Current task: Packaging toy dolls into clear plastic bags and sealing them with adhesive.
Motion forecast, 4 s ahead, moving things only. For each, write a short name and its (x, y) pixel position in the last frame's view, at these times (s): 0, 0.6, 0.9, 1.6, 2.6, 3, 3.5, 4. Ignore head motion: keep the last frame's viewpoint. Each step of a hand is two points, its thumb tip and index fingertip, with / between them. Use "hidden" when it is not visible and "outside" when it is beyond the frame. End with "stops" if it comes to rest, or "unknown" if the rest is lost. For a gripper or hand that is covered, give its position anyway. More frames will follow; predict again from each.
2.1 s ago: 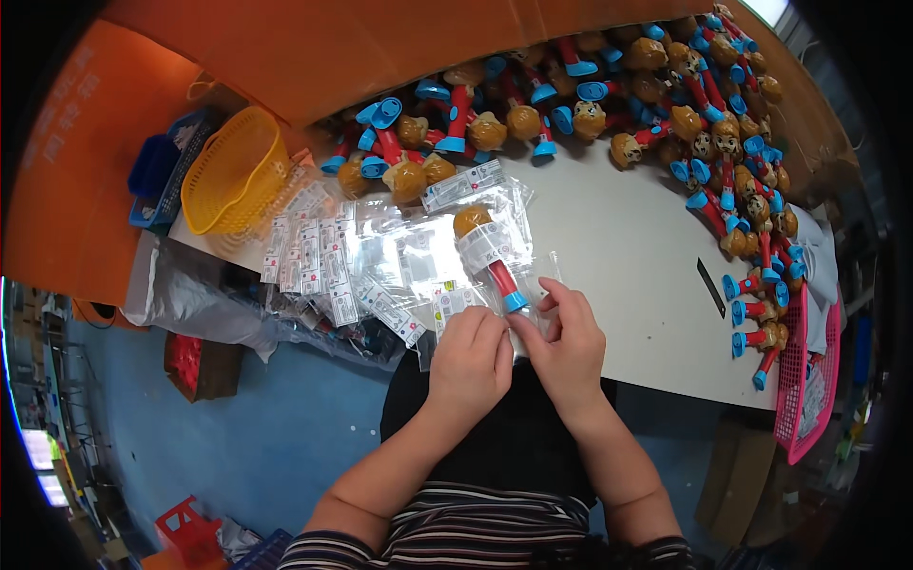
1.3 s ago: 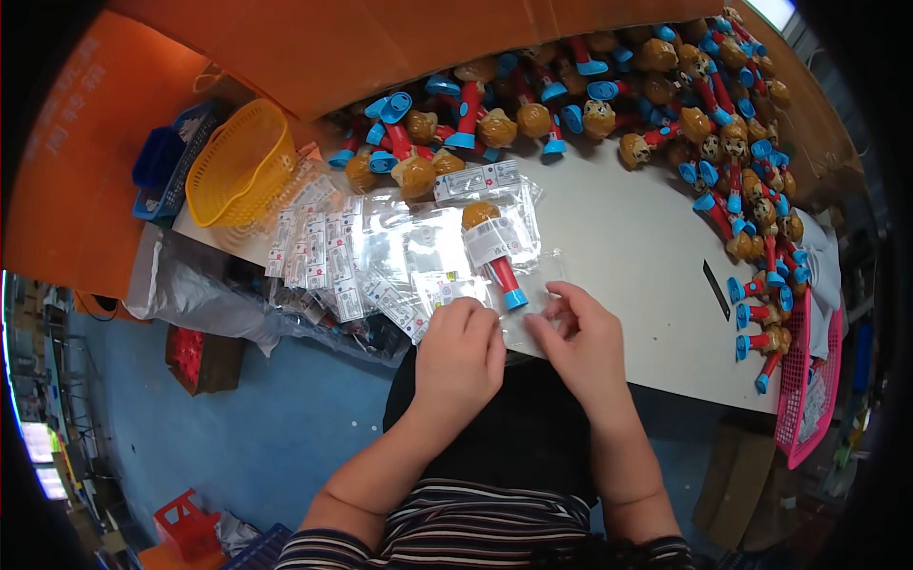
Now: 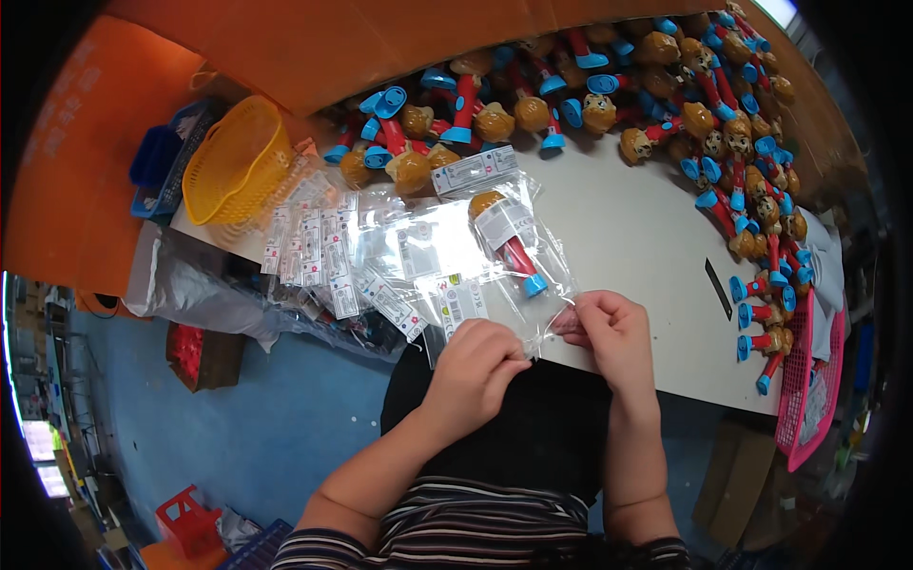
toy doll in clear bag: (506, 242) (517, 234) (496, 232) (508, 235) (506, 244) (497, 254) (499, 263) (504, 270)
left hand: (519, 358)/(515, 355) (219, 222)/(229, 224) (210, 151)/(208, 156) (511, 337)/(534, 318) (489, 335)/(494, 321) (472, 347)/(478, 335) (464, 345)/(469, 336) (472, 345)/(471, 344)
right hand: (575, 304)/(561, 311) (577, 296)/(566, 307) (570, 297)/(559, 306) (578, 318)/(571, 314) (584, 326)/(581, 309) (572, 331)/(563, 315) (551, 345)/(550, 335) (556, 341)/(555, 341)

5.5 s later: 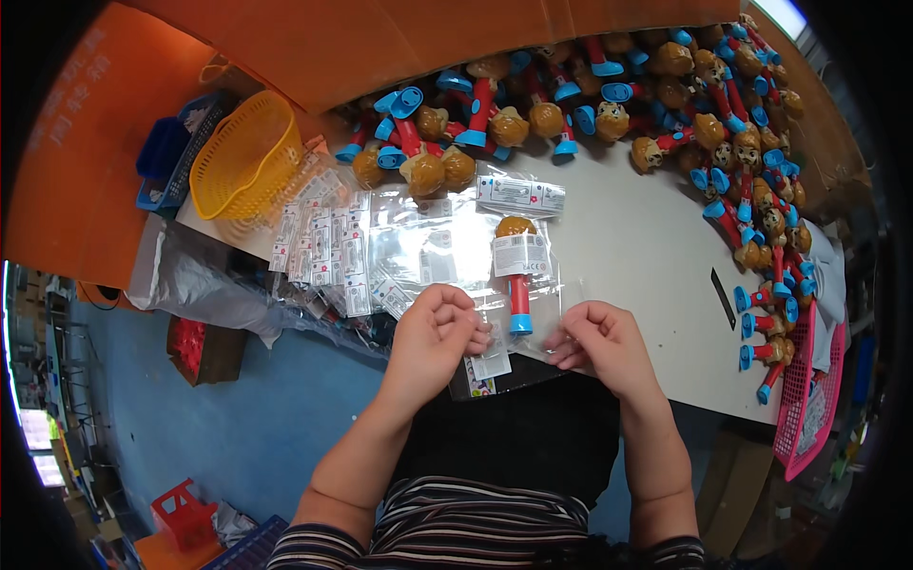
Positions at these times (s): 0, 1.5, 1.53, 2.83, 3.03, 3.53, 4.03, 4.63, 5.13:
toy doll in clear bag: (518, 271) (208, 165) (217, 169) (245, 157) stops
red and blue toy doll: (658, 148) (658, 148) (658, 148) (658, 148) (658, 148) (658, 148) (658, 148) (626, 164) (604, 332)
clear plastic bag with label: hidden (503, 337) (504, 336) (506, 253) (509, 250) (514, 246) (513, 243) (517, 256) (516, 251)
left hand: (480, 322)/(470, 301) (202, 179)/(193, 177) (209, 174)/(197, 177) (563, 336)/(560, 305) (557, 322)/(550, 309) (556, 323)/(551, 302) (541, 310)/(541, 300) (546, 321)/(546, 315) (555, 304)/(554, 299)
right hand: (564, 320)/(557, 326) (565, 306)/(568, 286) (567, 305)/(572, 286) (589, 312)/(601, 311) (585, 309)/(589, 309) (569, 299)/(586, 296) (574, 284)/(592, 290) (651, 175)/(651, 155) (622, 357)/(622, 334)

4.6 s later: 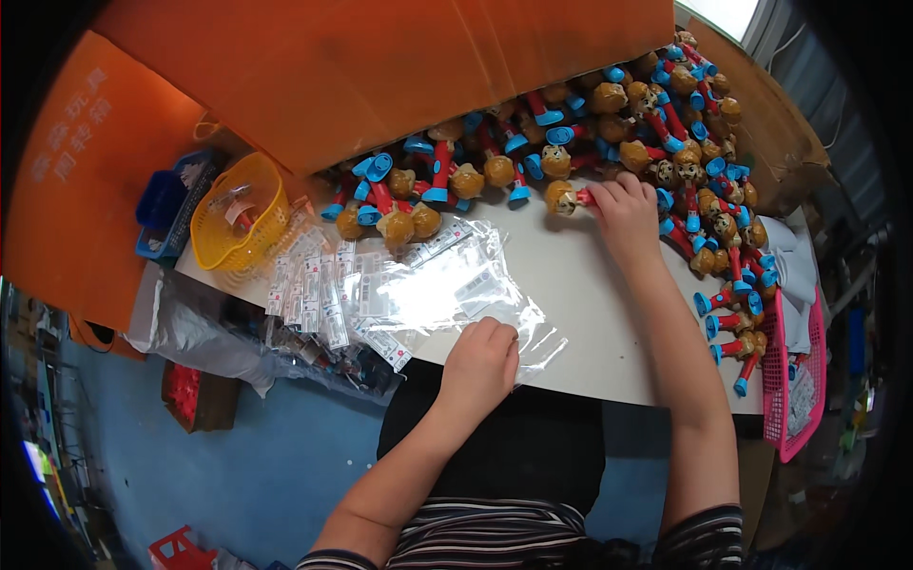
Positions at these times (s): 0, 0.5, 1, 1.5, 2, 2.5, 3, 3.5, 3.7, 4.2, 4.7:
red and blue toy doll: (575, 198) (565, 349) (556, 339) (551, 332) (540, 331) (541, 339) (544, 348) (541, 315) (533, 323) (531, 317) (491, 330)
clear plastic bag with label: (482, 292) (480, 288) (483, 283) (474, 287) (484, 284) (489, 288) (493, 294) (521, 302) (510, 303) (513, 308) (477, 324)
left hand: (514, 347)/(512, 342) (520, 331)/(518, 326) (527, 332)/(531, 323) (515, 322)/(515, 315) (535, 331)/(536, 325) (530, 326)/(530, 319) (543, 339)/(542, 331) (567, 368)/(571, 357) (552, 367)/(555, 357) (583, 388)/(600, 363) (547, 378)/(547, 368)
right hand: (600, 204)/(598, 185) (585, 370)/(583, 349) (579, 367)/(570, 343) (574, 363)/(575, 344) (562, 361)/(566, 347) (551, 371)/(567, 345) (559, 378)/(574, 358) (557, 367)/(579, 355) (565, 369)/(586, 360) (567, 375)/(594, 371) (540, 386)/(550, 384)

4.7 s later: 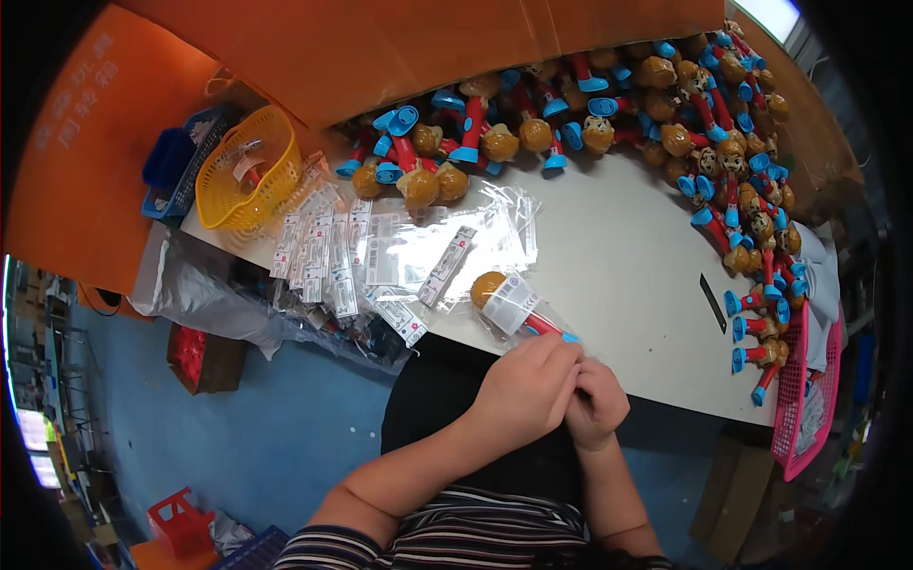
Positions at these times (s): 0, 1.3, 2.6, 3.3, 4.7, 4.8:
red and blue toy doll: (519, 309) (502, 283) (494, 286) (530, 278) (558, 294) (560, 297)
clear plastic bag with label: (502, 301) (496, 278) (491, 283) (528, 275) (554, 290) (556, 293)
left hand: (573, 368)/(575, 356) (550, 366)/(555, 350) (556, 363)/(563, 346) (574, 362)/(587, 334) (550, 265)/(519, 224) (549, 269)/(522, 229)
right hand: (562, 373)/(573, 373) (549, 364)/(557, 348) (548, 347)/(552, 337) (551, 349)/(567, 318) (586, 360)/(604, 342) (587, 362)/(606, 344)

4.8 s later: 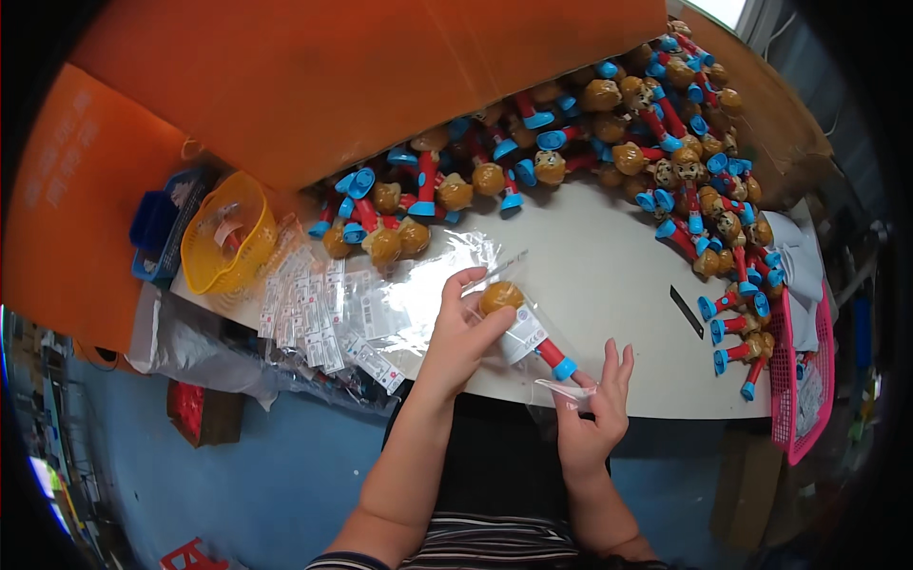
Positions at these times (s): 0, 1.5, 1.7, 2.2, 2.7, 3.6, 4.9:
red and blue toy doll: (526, 331) (502, 327) (499, 321) (494, 327) (500, 323) (520, 304) (511, 312)
clear plastic bag with label: (522, 328) (499, 323) (494, 315) (493, 324) (500, 319) (520, 303) (512, 311)
left hand: (511, 307)/(484, 270) (522, 346)/(452, 297) (513, 366)/(446, 312) (536, 435)/(535, 425) (542, 416)/(547, 401) (212, 239)/(225, 249) (480, 399)/(487, 388)
right hand: (561, 389)/(577, 369) (533, 383)/(544, 366) (528, 386)/(539, 370) (565, 388)/(560, 381) (556, 387)/(544, 395) (558, 374)/(549, 388) (557, 391)/(553, 381)

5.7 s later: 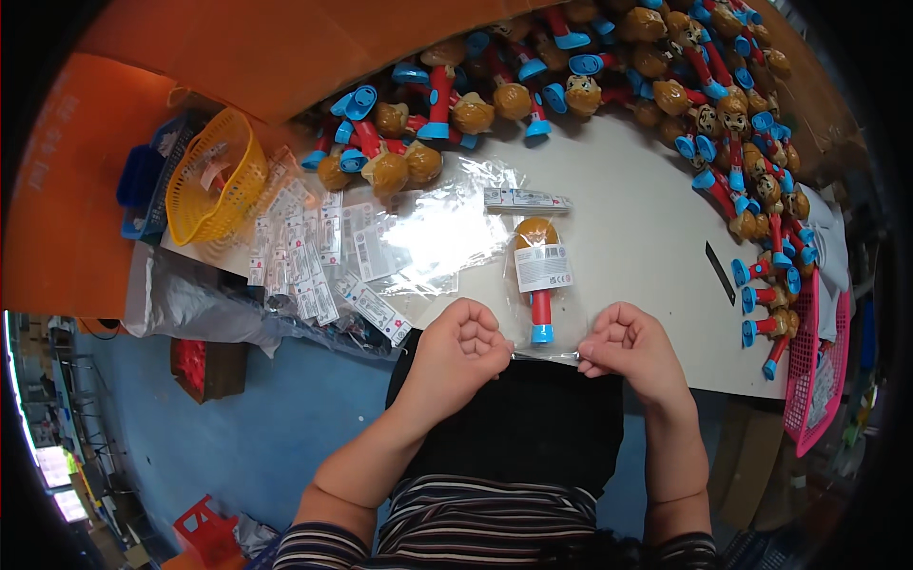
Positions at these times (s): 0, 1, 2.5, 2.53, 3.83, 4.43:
toy doll in clear bag: (214, 178) (214, 178) (214, 178) (214, 178) (215, 171) (174, 314)
red and blue toy doll: (539, 276) (548, 266) (521, 357) (508, 363) hidden hidden
clear plastic bag with label: (541, 272) (548, 263) (522, 350) (510, 357) hidden hidden
left hand: (509, 345)/(498, 323) (524, 309)/(501, 279) (531, 382)/(491, 300) (518, 392)/(477, 307) (252, 158)/(214, 158) (181, 306)/(171, 293)
right hand: (587, 342)/(585, 335) (587, 325)/(579, 333) (573, 425)/(573, 422) (572, 427)/(571, 425) (552, 313)/(545, 315) (432, 326)/(421, 294)

